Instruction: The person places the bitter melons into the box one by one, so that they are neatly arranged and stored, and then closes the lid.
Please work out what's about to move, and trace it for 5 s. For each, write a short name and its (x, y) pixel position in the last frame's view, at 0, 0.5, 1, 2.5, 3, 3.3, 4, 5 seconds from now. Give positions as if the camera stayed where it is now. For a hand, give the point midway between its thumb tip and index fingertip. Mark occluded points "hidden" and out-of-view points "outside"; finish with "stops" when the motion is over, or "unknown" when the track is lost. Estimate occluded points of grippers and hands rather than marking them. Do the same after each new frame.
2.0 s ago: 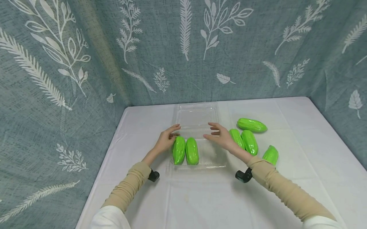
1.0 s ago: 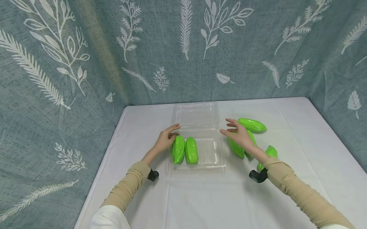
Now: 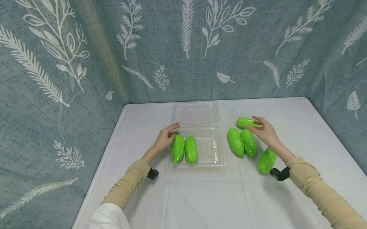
green bitter melon: (267, 160) (267, 160) (267, 160) (267, 160) (265, 156) (264, 155) (268, 148) (273, 136)
right hand: (241, 120) (252, 124) (256, 136) (255, 146) (255, 142) (255, 140) (259, 135) (266, 123)

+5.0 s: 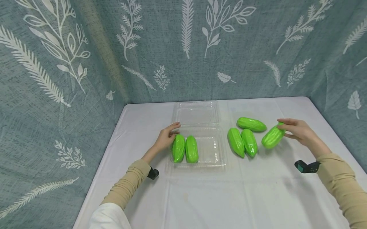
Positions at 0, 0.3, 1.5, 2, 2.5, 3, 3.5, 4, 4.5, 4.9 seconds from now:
green bitter melon: (274, 136) (270, 136) (250, 132) (241, 132) (229, 133) (219, 136) (211, 141) (208, 144) (204, 148) (202, 150)
right hand: (267, 122) (263, 122) (244, 118) (235, 119) (224, 120) (213, 124) (205, 127) (201, 129) (197, 134) (194, 137)

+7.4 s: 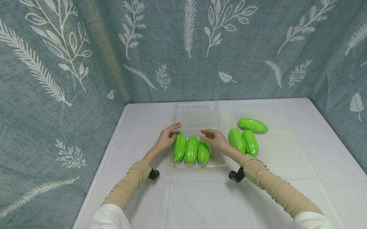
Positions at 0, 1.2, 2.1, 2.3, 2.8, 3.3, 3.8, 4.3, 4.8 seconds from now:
right hand: (194, 133) (204, 129) (218, 126) (222, 126) (230, 125) (240, 124) (248, 125) (253, 126) (251, 128)

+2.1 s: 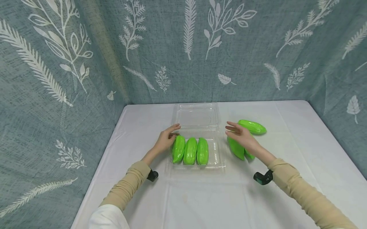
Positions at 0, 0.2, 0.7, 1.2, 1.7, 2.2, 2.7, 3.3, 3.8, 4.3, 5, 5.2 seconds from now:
right hand: (218, 127) (221, 127) (229, 126) (239, 126) (246, 126) (251, 127) (250, 129) (243, 136) (239, 138) unknown

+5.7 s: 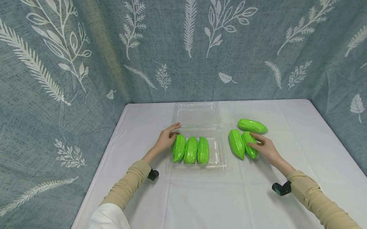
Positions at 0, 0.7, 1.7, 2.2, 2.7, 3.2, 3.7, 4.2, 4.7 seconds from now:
green bitter melon: (250, 145) (253, 140) (262, 129) (264, 126) (259, 126) (254, 126) (248, 126) (242, 127) (235, 131)
right hand: (240, 137) (243, 132) (253, 121) (256, 119) (252, 119) (247, 119) (241, 119) (235, 120) (228, 124)

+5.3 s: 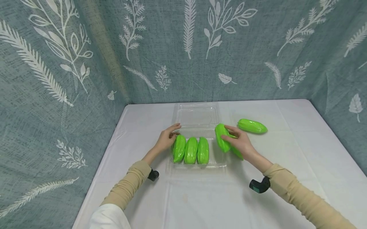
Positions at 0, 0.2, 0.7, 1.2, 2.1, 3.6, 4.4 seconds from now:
green bitter melon: (223, 137) (221, 139) (216, 142) (214, 145) (213, 148) stops
right hand: (216, 130) (213, 132) (208, 134) (204, 137) (202, 141) (203, 138) (211, 134)

